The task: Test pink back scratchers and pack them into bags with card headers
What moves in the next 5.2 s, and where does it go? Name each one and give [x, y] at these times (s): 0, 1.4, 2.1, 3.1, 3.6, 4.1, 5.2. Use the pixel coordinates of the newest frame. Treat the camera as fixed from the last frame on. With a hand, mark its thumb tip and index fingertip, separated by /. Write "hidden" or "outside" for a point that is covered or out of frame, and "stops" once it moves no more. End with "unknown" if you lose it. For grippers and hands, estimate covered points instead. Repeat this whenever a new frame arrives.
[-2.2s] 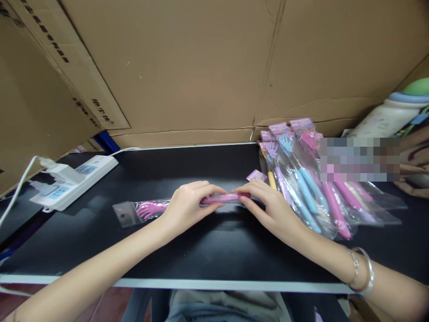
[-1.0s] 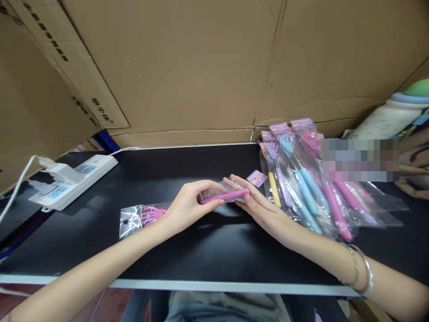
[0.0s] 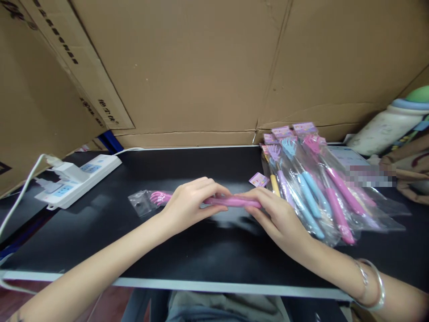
pink back scratcher in clear bag: [204, 201] [225, 205] [229, 214] [232, 212] [232, 211] [232, 212] [235, 223]
small purple and white header card: [259, 181] [259, 181] [259, 181] [257, 178] [230, 154] stops
left hand: [225, 205]/[226, 196] [216, 193]/[226, 191] [211, 189]/[228, 184] [215, 157]/[218, 156] [217, 161]/[221, 153] [222, 152]/[223, 153] [226, 152]/[230, 153]
right hand: [248, 205]/[236, 198] [242, 265]/[230, 260] [259, 211]/[240, 195] [255, 183]/[256, 176] [237, 159]/[229, 144] [239, 157]/[233, 145] [239, 152]/[239, 147]

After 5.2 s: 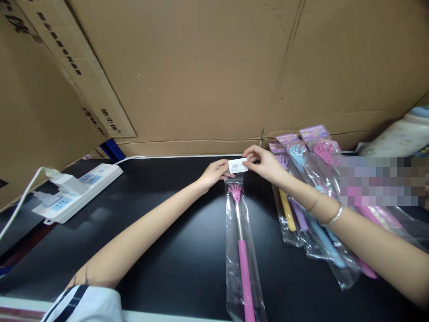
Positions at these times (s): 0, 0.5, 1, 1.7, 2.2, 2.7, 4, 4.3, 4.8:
small purple and white header card: [238, 165] [238, 165] [238, 164] [236, 170] [235, 173] stops
left hand: [230, 163]/[234, 164] [231, 161]/[237, 162] [230, 162]/[236, 163] [231, 164]/[237, 163] [231, 165]/[237, 163] [230, 169]/[237, 163] [230, 172]/[237, 166] [228, 169]/[236, 164] [231, 173]/[236, 165]
right hand: [244, 163]/[244, 158] [244, 162]/[245, 157] [243, 162]/[245, 159] [243, 166]/[242, 165] [243, 169]/[239, 168] [243, 169]/[238, 169] [241, 173]/[242, 167] [241, 173]/[240, 171] [246, 169]/[238, 172]

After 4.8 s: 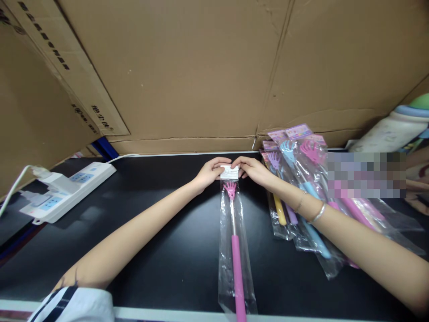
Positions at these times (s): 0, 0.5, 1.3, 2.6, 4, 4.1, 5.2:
left hand: [225, 170]/[230, 162] [224, 172]/[229, 163] [224, 171]/[228, 167] [226, 173]/[228, 172] [222, 172]/[224, 171] stops
right hand: [240, 166]/[232, 169] [237, 173]/[233, 168] stops

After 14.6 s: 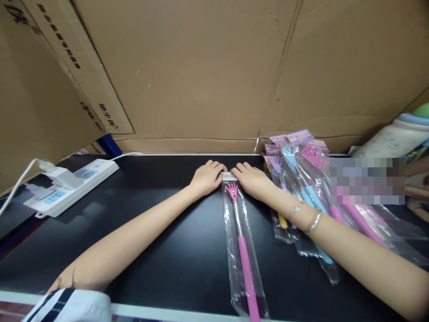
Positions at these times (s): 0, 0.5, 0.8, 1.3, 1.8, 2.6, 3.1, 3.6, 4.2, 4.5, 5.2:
pink back scratcher in clear bag: [241, 240] [242, 240] [242, 240] [243, 242] [244, 240] [286, 202] [330, 184] [319, 188] stops
small purple and white header card: [229, 176] [230, 177] [229, 177] [232, 176] [232, 176] [226, 163] [294, 126] [291, 131] stops
left hand: [222, 174]/[226, 172] [223, 173]/[226, 173] [223, 174]/[226, 173] [224, 173]/[226, 173] [224, 174]/[226, 173] [216, 163]/[217, 164] [215, 171]/[220, 174] [216, 171]/[222, 172] [220, 174]/[226, 175] stops
right hand: [238, 177]/[234, 175] [239, 177]/[235, 175] [244, 182]/[238, 178] [236, 211]/[234, 207] [225, 220]/[233, 211] [269, 187]/[260, 184] [315, 159]/[309, 163] [309, 147]/[319, 146] [235, 185]/[230, 183] stops

